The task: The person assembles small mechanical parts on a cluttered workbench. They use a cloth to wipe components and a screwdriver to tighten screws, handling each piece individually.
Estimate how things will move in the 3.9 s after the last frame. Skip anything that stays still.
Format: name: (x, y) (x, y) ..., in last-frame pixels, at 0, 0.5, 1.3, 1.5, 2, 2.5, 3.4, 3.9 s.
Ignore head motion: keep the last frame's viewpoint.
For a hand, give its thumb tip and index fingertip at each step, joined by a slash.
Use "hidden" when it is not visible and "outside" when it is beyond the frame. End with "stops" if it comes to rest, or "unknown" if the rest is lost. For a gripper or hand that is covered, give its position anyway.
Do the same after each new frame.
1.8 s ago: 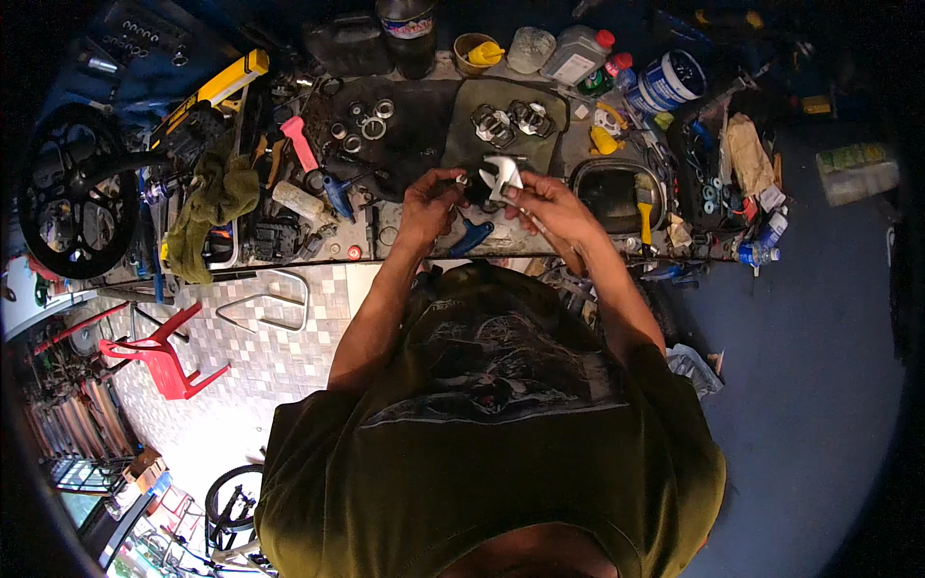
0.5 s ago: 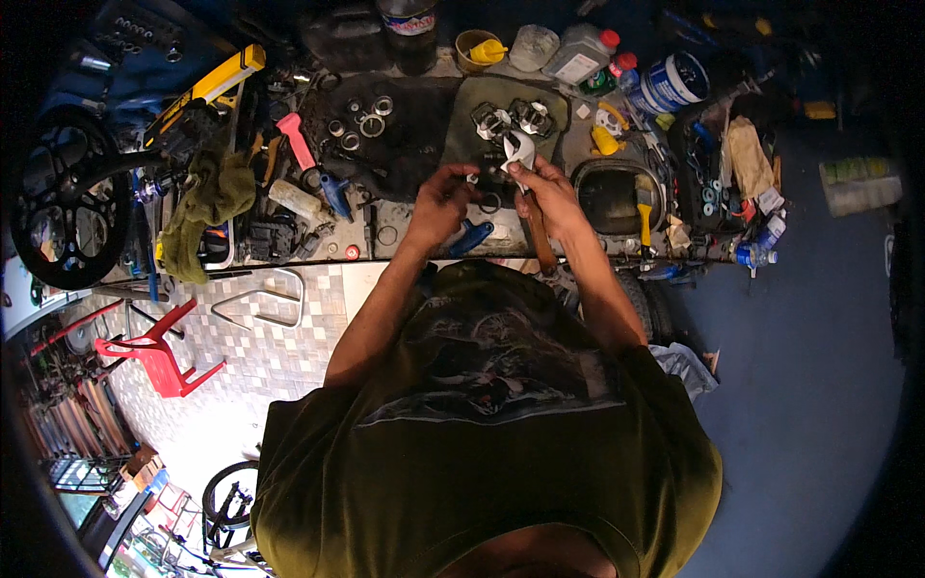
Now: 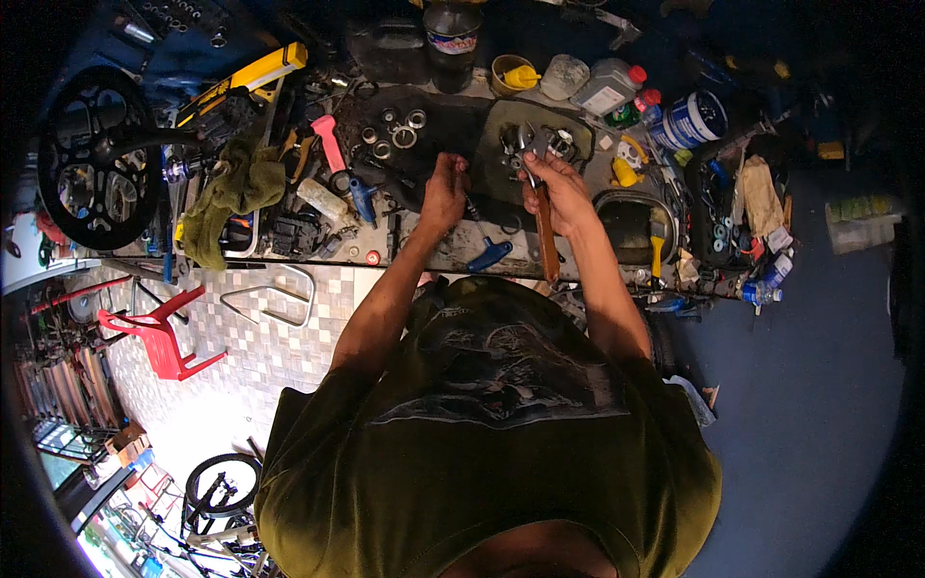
adjustable wrench with brown handle: (539, 199) (527, 208) (562, 213) (563, 217) (539, 222) (551, 223) stops
small silver spanner: (460, 171) (449, 151) (431, 121) stops
long silver combination spanner: hidden hidden (530, 181) (530, 181) (501, 191) (473, 201) (484, 208) (483, 210)
metal pedal spindle: (512, 162) (503, 167) (511, 183) (513, 186) (518, 196) (522, 187) stops
left hand: (462, 162)/(460, 162) (512, 178)/(498, 164) (450, 121)/(419, 112) (462, 119)/(435, 108) (516, 147)/(510, 143) (480, 193)/(485, 189) (503, 189)/(508, 170) (505, 196)/(510, 165)
right hand: (530, 154)/(529, 163) (523, 159)/(516, 172) (566, 173)/(563, 181) (560, 179)/(555, 181) (526, 203)/(530, 202) (535, 197)/(535, 196) (535, 199)/(542, 194) (531, 202)/(540, 190)

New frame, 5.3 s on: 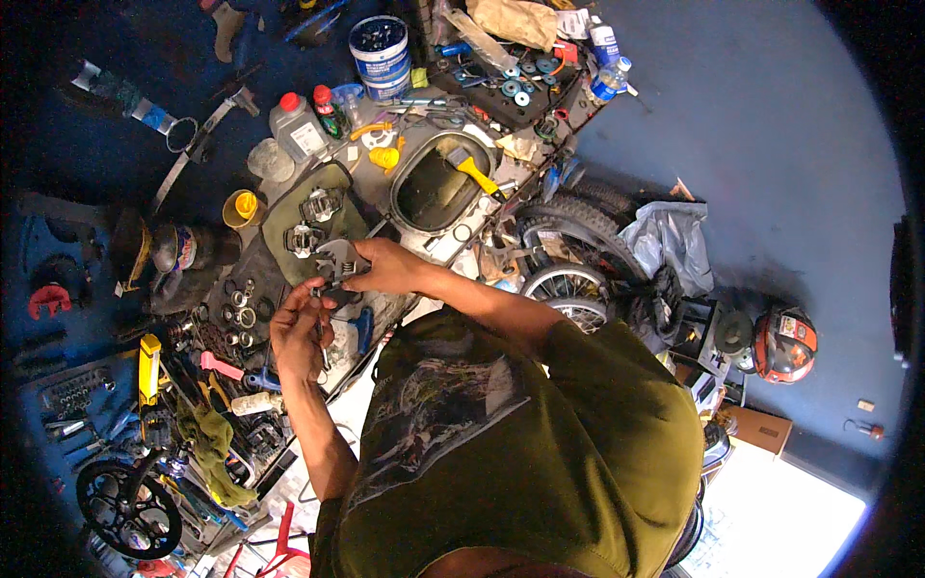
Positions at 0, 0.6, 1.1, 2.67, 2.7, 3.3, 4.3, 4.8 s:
adjustable wrench with brown handle: (364, 266) (383, 256) (371, 267) (500, 247) (513, 247) (587, 245) (586, 242) (544, 203)
metal pedal spindle: (330, 286) (344, 271) (336, 284) (451, 233) (463, 232) (547, 225) (553, 215) (512, 183)
left hand: (315, 299)/(316, 280) (330, 292)/(329, 273) (325, 296)/(325, 277) (415, 180)/(421, 160) (450, 169)/(459, 149) (522, 155)/(510, 153) (532, 143)/(535, 128) (461, 146)/(466, 133)
right hand: (349, 288)/(341, 261) (358, 267)/(368, 244) (348, 271)/(355, 267) (457, 259)/(465, 213) (472, 257)/(481, 211) (560, 235)/(572, 207) (560, 231)/(573, 206) (514, 202)/(519, 171)

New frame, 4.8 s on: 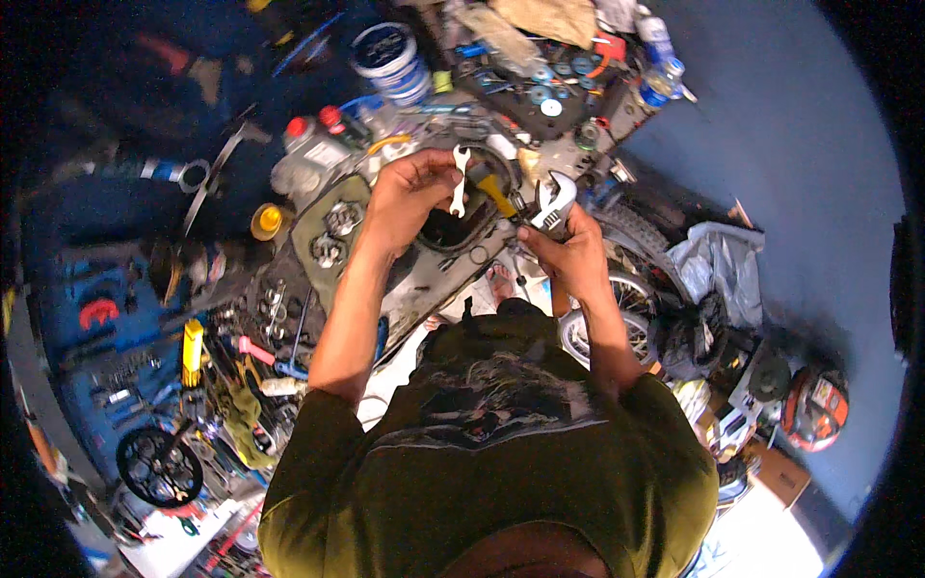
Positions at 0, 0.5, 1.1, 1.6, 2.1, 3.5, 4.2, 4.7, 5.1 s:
adjustable wrench with brown handle: (554, 238) (382, 269) (329, 306) (336, 301) (347, 306) (396, 315) (400, 313) stops
short open-ended spanner: (460, 181) (326, 291) (286, 335) (287, 335) (299, 334) (359, 312) stops
metal pedal spindle: (520, 214) (340, 259) (301, 306) (307, 305) (317, 311) (363, 308) stops
left hand: (458, 177)/(466, 161) (320, 284)/(323, 274) (277, 329)/(283, 316) (280, 333)/(284, 321) (299, 336)/(302, 312) (359, 314)/(357, 310) stops
right hand: (519, 237)/(530, 200) (350, 273)/(355, 260) (306, 309)/(309, 298) (315, 308)/(315, 296) (331, 316)/(316, 300) (371, 315)/(383, 313) stops

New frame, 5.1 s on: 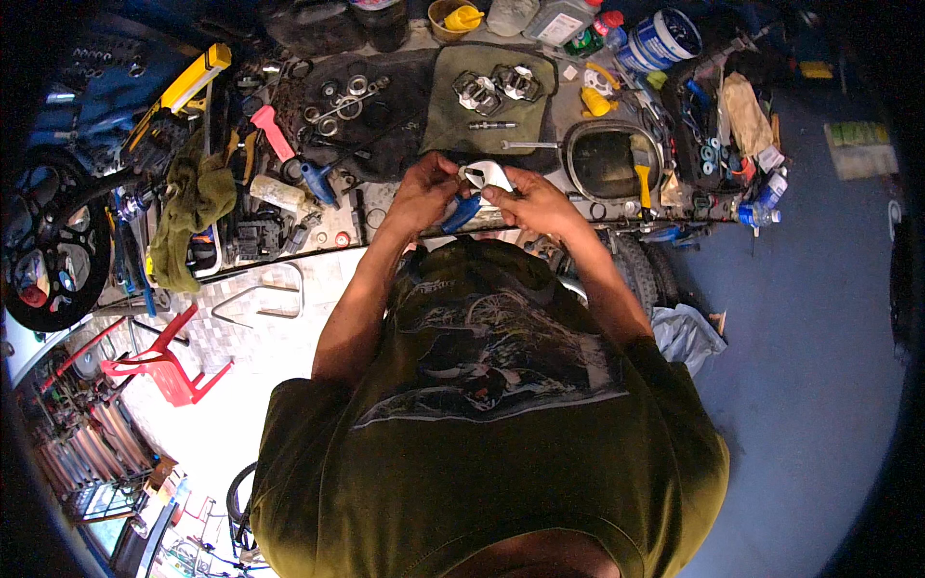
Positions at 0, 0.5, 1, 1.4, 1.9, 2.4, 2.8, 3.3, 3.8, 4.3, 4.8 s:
adjustable wrench with brown handle: (520, 204) (518, 209) (510, 210) (511, 211) (514, 211) (533, 203) (525, 192) (520, 184) (531, 164) (542, 138) (546, 153)
left hand: (460, 178)/(456, 172) (458, 179)/(455, 170) (458, 179)/(454, 172) (460, 179)/(455, 172) (460, 182)/(459, 183) (460, 184)/(459, 189) (455, 174)/(455, 175) (446, 165)/(445, 162) (444, 171)/(446, 167) (449, 175)/(449, 168) (455, 171)/(457, 158)
right hand: (483, 190)/(490, 193) (491, 194)/(487, 201) (483, 193)/(484, 196) (480, 191)/(477, 191) (479, 195)/(475, 186) (491, 198)/(500, 177) (484, 184)/(488, 169) (475, 179)/(491, 163) (479, 180)/(493, 164) (489, 178)/(500, 162) (492, 173)/(503, 170)

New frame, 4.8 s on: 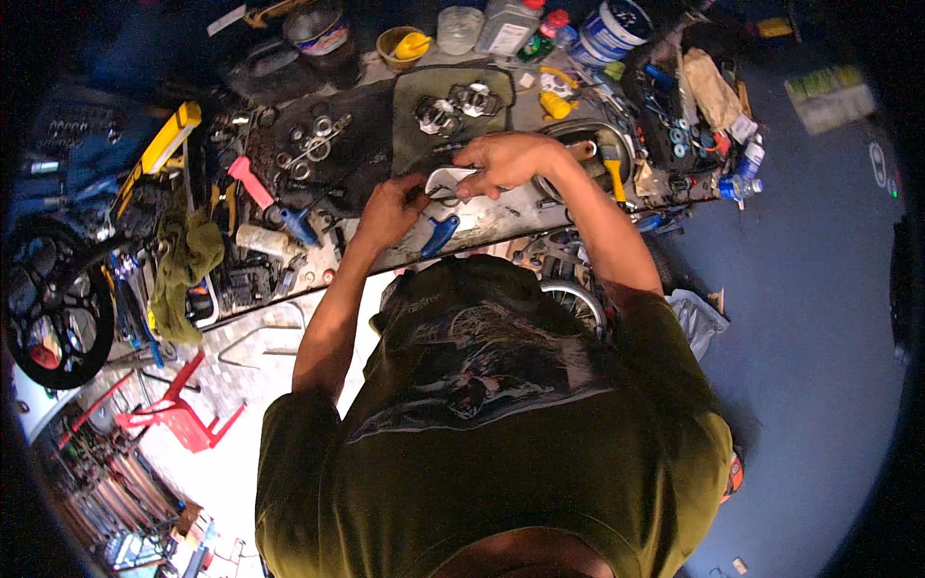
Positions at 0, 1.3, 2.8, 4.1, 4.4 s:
adjustable wrench with brown handle: (509, 166) hidden (652, 176) stops
short open-ended spanner: (425, 194) hidden (543, 173) (462, 196) (471, 152)
metal pedal spindle: (438, 194) (452, 150) (467, 177) (370, 150) (378, 160)
left hand: (426, 196)/(427, 184) (453, 169)/(459, 158) (444, 182)/(445, 176) (353, 141)/(369, 136) (366, 151)/(373, 146)
right hand: (460, 194)/(471, 188) (595, 113)/(591, 109) (489, 177)/(498, 163) (446, 196)/(436, 197) (468, 173)/(453, 180)

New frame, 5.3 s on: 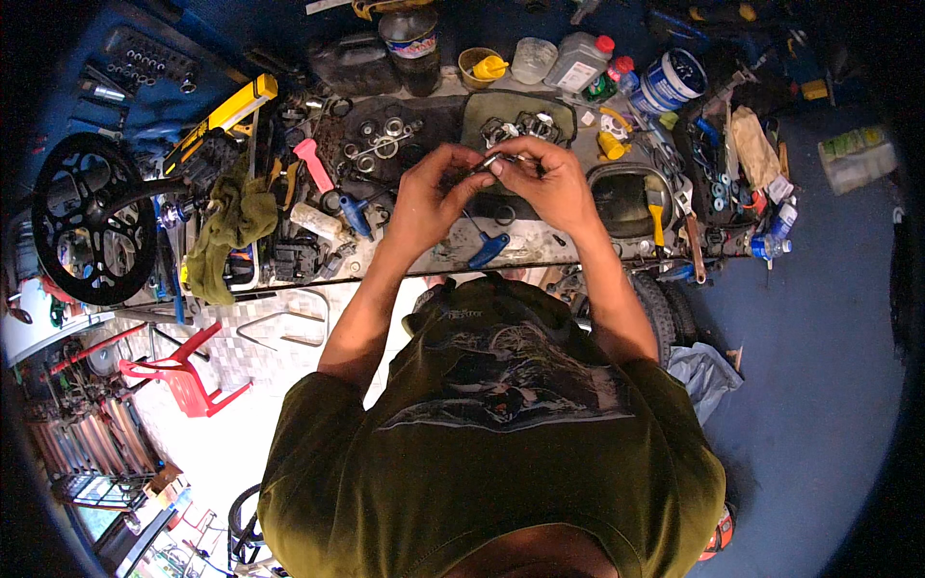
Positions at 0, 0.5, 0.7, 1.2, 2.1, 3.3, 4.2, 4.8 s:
short open-ended spanner: (523, 163) (564, 132) (566, 131) (566, 133) (574, 148) hidden hidden hidden
metal pedal spindle: (484, 165) (533, 147) (536, 147) (543, 150) (528, 159) (484, 187) (463, 179) (521, 159)
long thin dark rod: hidden hidden hidden (405, 163) (374, 139) (416, 120) (418, 148) (422, 157)
left hand: (480, 176)/(475, 162) (412, 177)/(408, 159) (410, 174)/(410, 155) (384, 189)/(387, 168) (367, 192)/(363, 181) (443, 178)/(438, 171) (451, 187)/(436, 150) (464, 165)/(466, 161)
right hand: (493, 168)/(493, 155) (548, 137)/(549, 132) (554, 135)/(553, 133) (565, 129)/(560, 128) (546, 143)/(544, 136) (496, 181)/(500, 164) (474, 188)/(467, 161) (528, 151)/(518, 153)

